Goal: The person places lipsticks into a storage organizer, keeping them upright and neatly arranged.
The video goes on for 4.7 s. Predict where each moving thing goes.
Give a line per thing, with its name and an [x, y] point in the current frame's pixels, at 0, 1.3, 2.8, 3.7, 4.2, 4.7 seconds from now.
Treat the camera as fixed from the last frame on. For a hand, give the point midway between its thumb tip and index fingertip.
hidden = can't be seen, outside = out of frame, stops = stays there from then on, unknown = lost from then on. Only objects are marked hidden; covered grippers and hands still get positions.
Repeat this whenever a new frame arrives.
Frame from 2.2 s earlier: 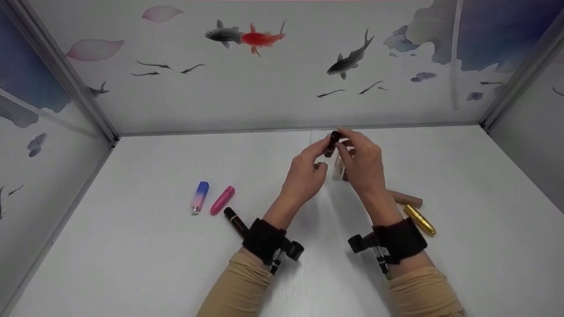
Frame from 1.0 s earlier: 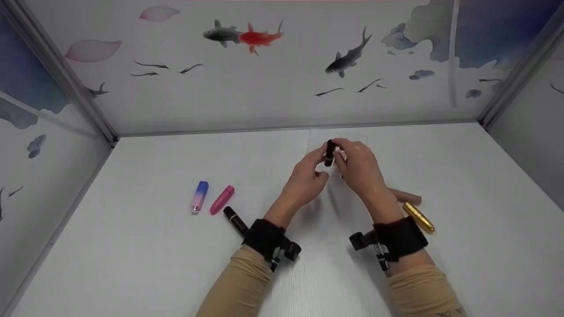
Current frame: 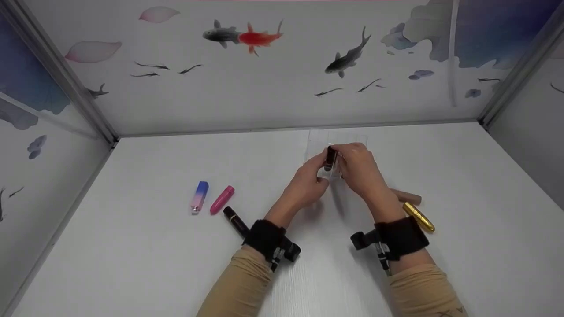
black lipstick with gold band: [235, 221] [235, 221] [235, 221] [236, 221] [240, 218] [247, 217]
left hand: [329, 164] [328, 166] [246, 204] [236, 217] [240, 217] [245, 218]
right hand: [339, 153] [339, 157] [275, 195] [248, 228] [255, 223] [259, 220]

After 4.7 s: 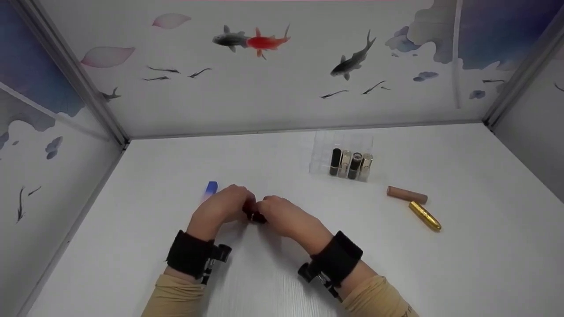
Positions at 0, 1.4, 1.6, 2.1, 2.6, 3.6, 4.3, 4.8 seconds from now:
black lipstick with gold band: [256, 216] [285, 173] [290, 164] [311, 149] [325, 148] [327, 151] stops
left hand: [254, 217] [285, 164] [291, 156] [312, 142] [322, 147] [326, 155] [329, 159] [329, 161]
right hand: [267, 219] [288, 175] [292, 164] [314, 143] [329, 141] [332, 143] stops

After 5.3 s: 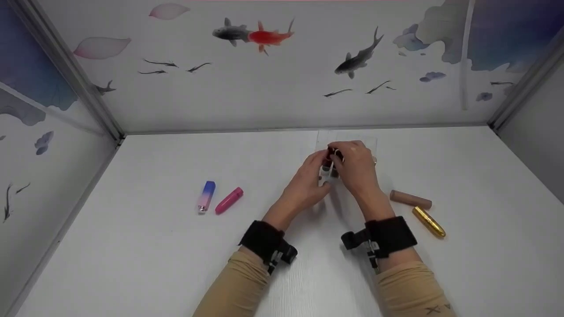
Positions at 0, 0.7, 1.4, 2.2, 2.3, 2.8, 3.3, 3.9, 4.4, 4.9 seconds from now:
hot pink lipstick: [229, 201] [229, 201] [229, 201] [229, 201] [229, 201] [229, 201] [229, 201] [229, 201] [231, 207] [250, 198]
left hand: [332, 167] [331, 170] [329, 171] [322, 168] [320, 168] [291, 172] [248, 178] [231, 198] [233, 210] [252, 201]
right hand: [335, 150] [333, 157] [330, 159] [328, 155] [326, 155] [308, 157] [279, 178] [244, 195] [245, 205] [255, 201]

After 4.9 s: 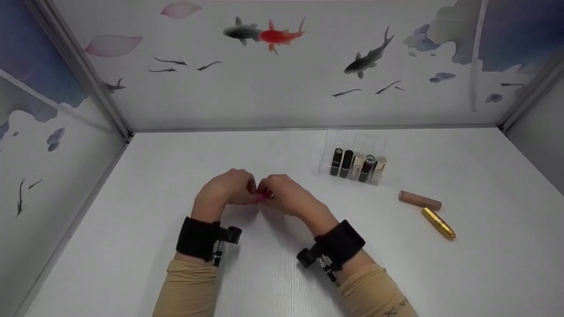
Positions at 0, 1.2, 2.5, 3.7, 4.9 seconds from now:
hot pink lipstick: [259, 196] [290, 156] [316, 146] [328, 151] [327, 159]
left hand: [261, 200] [291, 151] [315, 151] [330, 159] [332, 166]
right hand: [264, 200] [293, 162] [323, 138] [336, 146] [336, 152]

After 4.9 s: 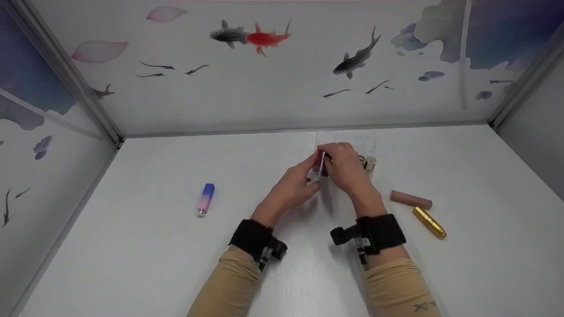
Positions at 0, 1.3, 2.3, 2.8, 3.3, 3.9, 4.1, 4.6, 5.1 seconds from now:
blue and pink gradient lipstick: [205, 200] [205, 200] [205, 200] [205, 200] [205, 200] [204, 200] [204, 200] [221, 200] [238, 185]
left hand: [322, 167] [321, 169] [312, 165] [293, 164] [238, 164] [207, 205] [207, 208] [223, 203] [245, 175]
right hand: [326, 153] [324, 157] [319, 154] [305, 156] [279, 172] [239, 193] [231, 195] [233, 197] [243, 188]

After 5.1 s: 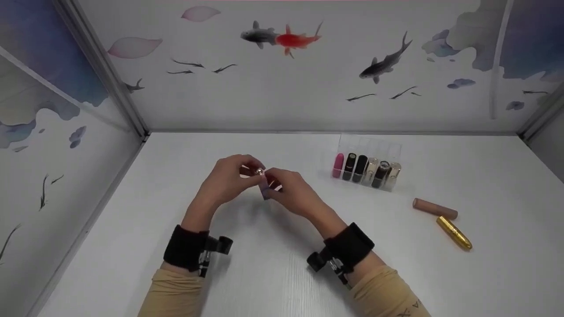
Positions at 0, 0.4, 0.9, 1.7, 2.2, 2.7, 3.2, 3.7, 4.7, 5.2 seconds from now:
blue and pink gradient lipstick: [264, 184] [288, 171] [324, 153] [351, 141] [347, 142] [347, 144] [347, 148] [345, 151] [344, 155] [342, 155]
left hand: [269, 175] [292, 158] [327, 143] [352, 142] [349, 146] [347, 152] [346, 156] [346, 159] stops
right hand: [266, 187] [291, 170] [328, 147] [361, 135] [358, 137] [355, 141] [356, 145] [354, 149] [349, 157] [351, 154]

